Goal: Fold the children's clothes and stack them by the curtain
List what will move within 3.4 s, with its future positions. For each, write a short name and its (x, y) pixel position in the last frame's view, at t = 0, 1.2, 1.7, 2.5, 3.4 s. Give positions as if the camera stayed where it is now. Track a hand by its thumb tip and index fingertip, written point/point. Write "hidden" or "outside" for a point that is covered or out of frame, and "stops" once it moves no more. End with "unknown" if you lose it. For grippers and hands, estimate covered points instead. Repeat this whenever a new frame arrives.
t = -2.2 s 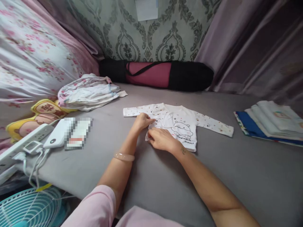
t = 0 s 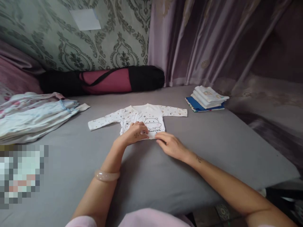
left hand: (148, 135)/(148, 135) (143, 125)/(143, 126) (133, 122)/(134, 122) (133, 115)/(130, 110) (104, 118)/(99, 115)
right hand: (158, 141)/(154, 140) (163, 123)/(161, 118) (151, 136)/(147, 126) (144, 110)/(146, 104) (168, 111)/(173, 106)

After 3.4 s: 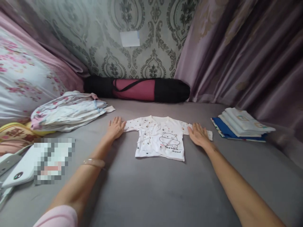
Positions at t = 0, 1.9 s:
right hand: (190, 129)/(195, 125) (182, 113)/(184, 112)

